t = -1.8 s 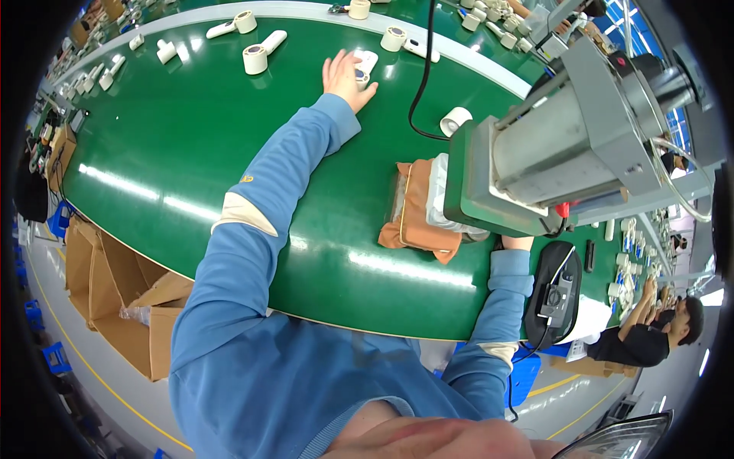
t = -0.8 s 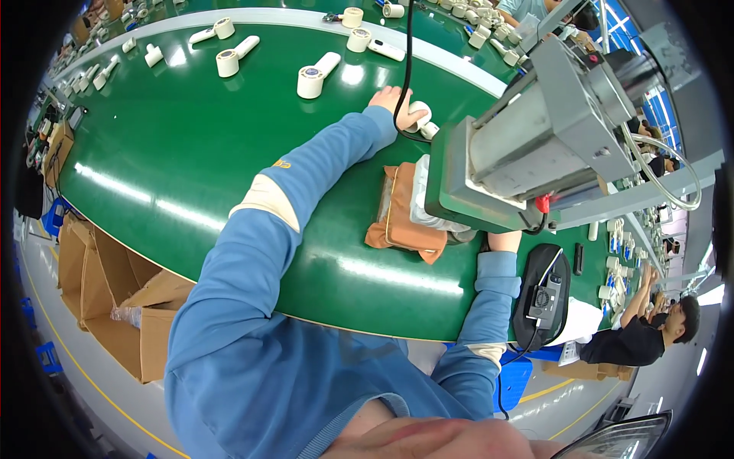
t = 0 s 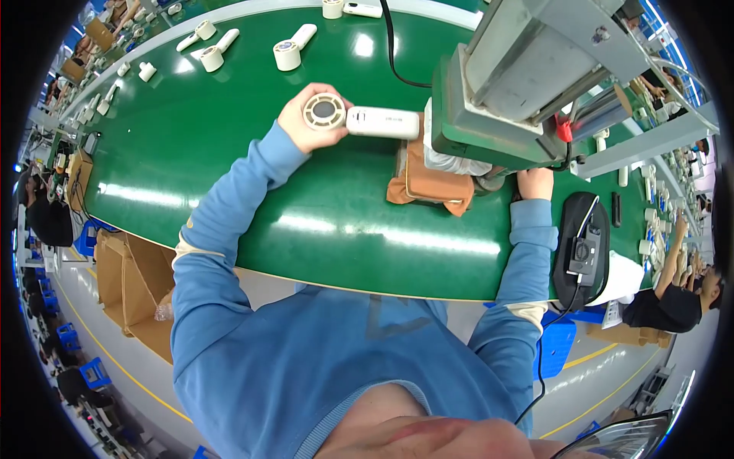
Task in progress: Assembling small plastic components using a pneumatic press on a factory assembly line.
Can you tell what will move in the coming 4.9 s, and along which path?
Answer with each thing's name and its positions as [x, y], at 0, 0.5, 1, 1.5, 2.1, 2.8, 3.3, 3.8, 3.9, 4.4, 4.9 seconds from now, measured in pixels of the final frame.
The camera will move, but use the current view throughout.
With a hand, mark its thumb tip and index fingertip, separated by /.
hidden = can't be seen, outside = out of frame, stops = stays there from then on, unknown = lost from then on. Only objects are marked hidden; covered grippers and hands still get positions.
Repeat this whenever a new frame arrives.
white handheld fan: [358, 117] [383, 140] [370, 86] [343, 44] [279, 51] stops
white handheld fan: hidden hidden hidden [471, 51] [471, 51] [471, 51] [471, 51] hidden hidden hidden [314, 162]
left hand: [343, 129]/[338, 95] [384, 158]/[386, 117] [379, 102]/[374, 62] [359, 54]/[346, 36] [379, 72]/[387, 60] [378, 72]/[386, 60] [376, 70]/[382, 58] [410, 73]/[418, 60] [427, 74]/[434, 62] [429, 55]/[430, 50] [358, 104]/[349, 95]

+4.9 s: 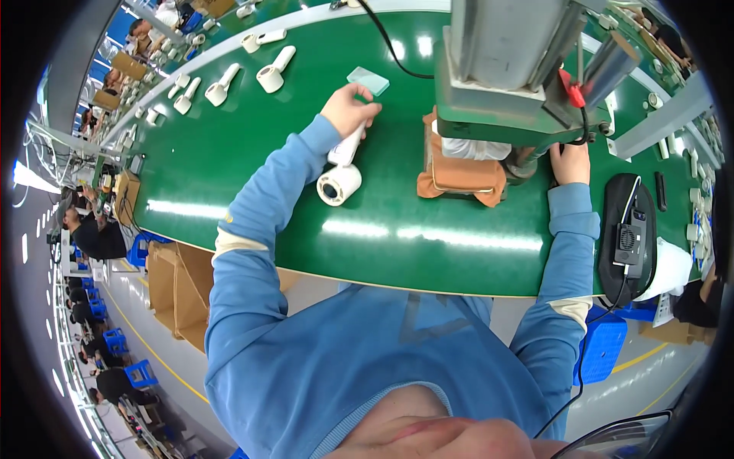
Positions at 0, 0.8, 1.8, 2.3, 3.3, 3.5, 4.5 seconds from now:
white handheld fan: [342, 166] [368, 168] [402, 140] [380, 63] [339, 66] stops
white handheld fan: [583, 91] [583, 91] [583, 91] [583, 91] hidden hidden [409, 138]
left hand: [381, 107]/[372, 99] [352, 181]/[338, 139] [410, 159]/[402, 120] [397, 86]/[385, 66] [438, 67]/[445, 46] [398, 65]/[400, 43] [408, 156]/[404, 119]

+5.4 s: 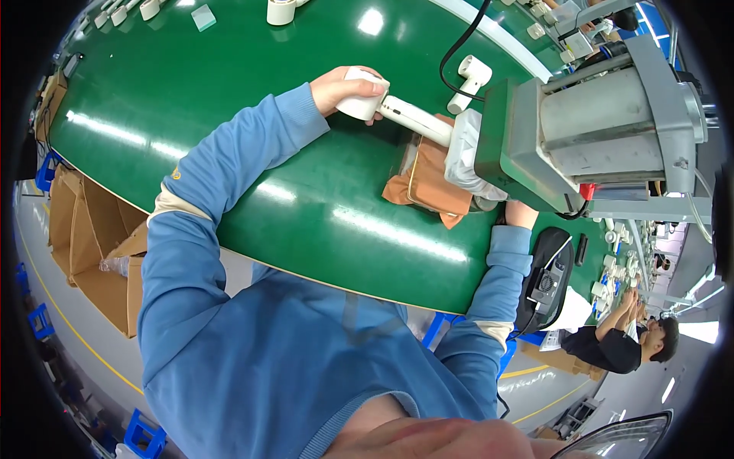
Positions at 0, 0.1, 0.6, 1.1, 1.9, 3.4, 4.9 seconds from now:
white handheld fan: [390, 107] [391, 108] [409, 135] [403, 139] [390, 137] [580, 298] [576, 282]
white handheld fan: [469, 83] [469, 83] [469, 83] [469, 83] [469, 83] [303, 35] [341, 127]
left hand: [372, 95]/[386, 87] [372, 101]/[386, 89] [391, 152]/[410, 119] [390, 163]/[415, 123] [384, 127]/[402, 121] outside [325, 139]/[329, 101]
right hand: [514, 184]/[520, 174] [514, 183]/[520, 173] [515, 179]/[524, 169] [512, 181]/[523, 169] [520, 194]/[530, 185] [560, 301]/[565, 309] [528, 207]/[531, 198]

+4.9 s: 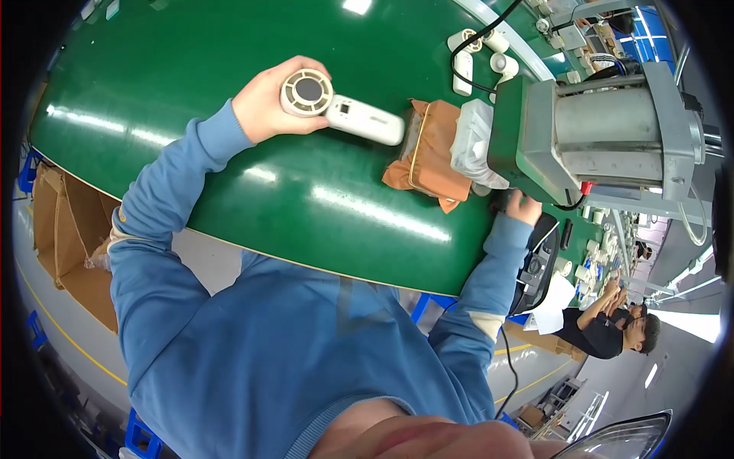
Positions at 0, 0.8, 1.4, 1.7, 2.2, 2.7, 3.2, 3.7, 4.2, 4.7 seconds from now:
white handheld fan: [338, 109] [418, 129] [391, 20] outside stops
white handheld fan: [462, 60] [462, 60] [462, 60] [436, 24] [401, 80] [436, 121] [418, 11] outside stops
white handheld fan: [502, 69] [502, 69] [502, 69] [502, 69] [502, 69] [502, 69] [502, 69] [400, 13] [323, 99] [360, 102]
left hand: [316, 121]/[321, 81] [395, 148]/[409, 102] outside [404, 13]/[428, 3] [340, 99]/[330, 49] [383, 150]/[397, 104] [389, 49]/[391, 21] [405, 32]/[402, 4] [379, 42]/[381, 43] [400, 91]/[399, 53]
right hand: [519, 192]/[522, 183] [514, 160]/[517, 149] [523, 191]/[515, 172] [515, 167]/[503, 154] [485, 192]/[492, 178] [483, 205]/[497, 192] [494, 169]/[507, 159] [496, 163]/[509, 151] [501, 169]/[511, 158] [501, 168]/[512, 159]

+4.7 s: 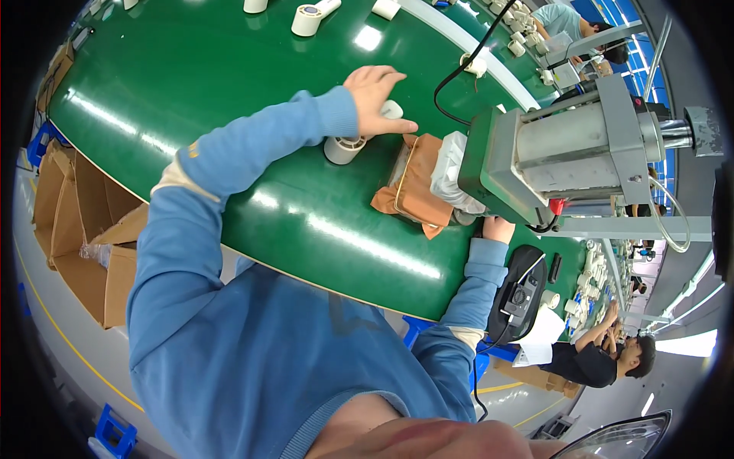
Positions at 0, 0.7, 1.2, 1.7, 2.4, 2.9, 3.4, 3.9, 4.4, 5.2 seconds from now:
white handheld fan: [358, 135] [374, 131] [402, 159] [409, 140] [382, 106] outside stops
white handheld fan: hidden hidden [450, 91] [450, 91] [450, 91] [429, 70] [359, 122] [359, 122] [318, 129] [384, 148]
left hand: [393, 127]/[394, 92] [346, 138]/[358, 88] [377, 162]/[403, 120] [374, 173]/[410, 138] [357, 135]/[389, 116] [411, 77]/[412, 54] [422, 69]/[429, 61] [279, 94]/[281, 71] [297, 116]/[323, 88] [370, 168]/[369, 126]
right hand: [489, 202]/[500, 193] [494, 195]/[497, 193] [491, 201]/[496, 200] [496, 199]/[492, 197] [491, 188]/[489, 186] [500, 197]/[499, 193] [504, 203]/[502, 198] [482, 202]/[488, 194] [489, 207]/[496, 198] [489, 197]/[495, 185]

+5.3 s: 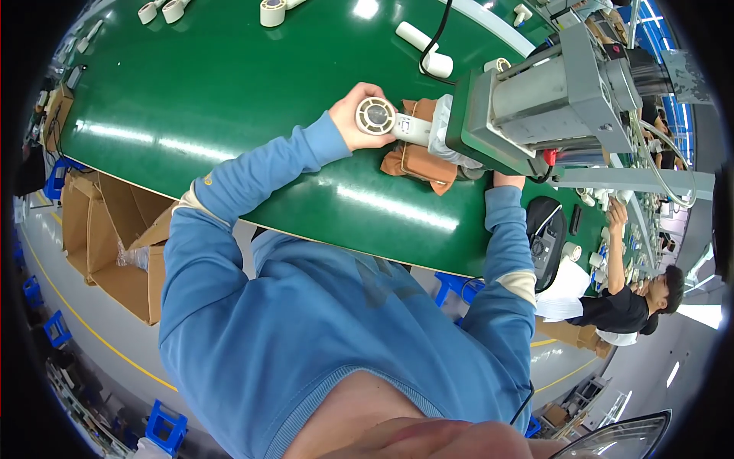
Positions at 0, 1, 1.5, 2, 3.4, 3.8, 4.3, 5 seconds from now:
white handheld fan: [392, 120] [331, 2] outside stops
white handheld fan: [424, 50] [424, 50] [406, 22] [357, 108] [419, 49] outside stops
white handheld fan: [497, 68] [497, 68] [497, 68] [497, 68] [497, 68] [497, 68] [438, 26] [436, 118]
left hand: [385, 135]/[381, 97] [339, 24]/[317, 5] [390, 53]/[402, 29] [320, 137]/[313, 105] [376, 81]/[377, 50] [376, 17]/outside [362, 31]/[365, 14] [368, 140]/[376, 105]
right hand: [502, 155]/[507, 142] [493, 161]/[503, 154] [495, 159]/[501, 152] [494, 155]/[506, 149] [475, 181]/[482, 169] [479, 184]/[487, 173] [491, 170]/[497, 165] [479, 165]/[486, 159]

